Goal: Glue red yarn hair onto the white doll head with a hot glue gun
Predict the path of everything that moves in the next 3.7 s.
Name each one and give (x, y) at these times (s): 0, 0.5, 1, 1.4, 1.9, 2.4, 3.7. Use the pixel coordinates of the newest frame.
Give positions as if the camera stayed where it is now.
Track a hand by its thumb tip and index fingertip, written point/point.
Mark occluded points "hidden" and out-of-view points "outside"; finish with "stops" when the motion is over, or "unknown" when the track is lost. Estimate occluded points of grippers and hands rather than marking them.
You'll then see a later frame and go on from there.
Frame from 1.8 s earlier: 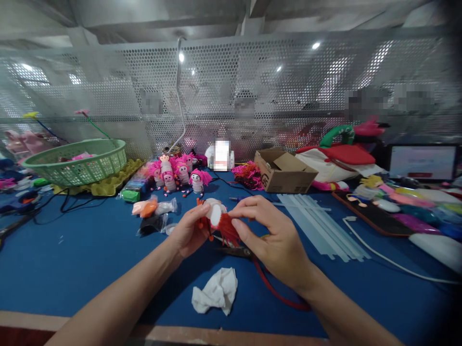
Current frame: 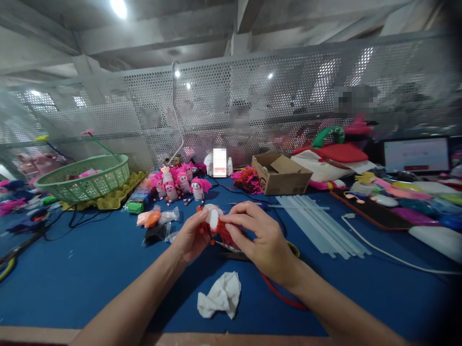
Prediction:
white doll with red yarn hair: (214, 223) (214, 223) (214, 221) (214, 221) (214, 221) (214, 221) (220, 258)
left hand: (209, 209)/(217, 208) (209, 209)/(216, 208) (208, 208)/(215, 207) (208, 209)/(216, 208) (208, 209)/(216, 207) (208, 208)/(216, 207) (211, 248)/(231, 232)

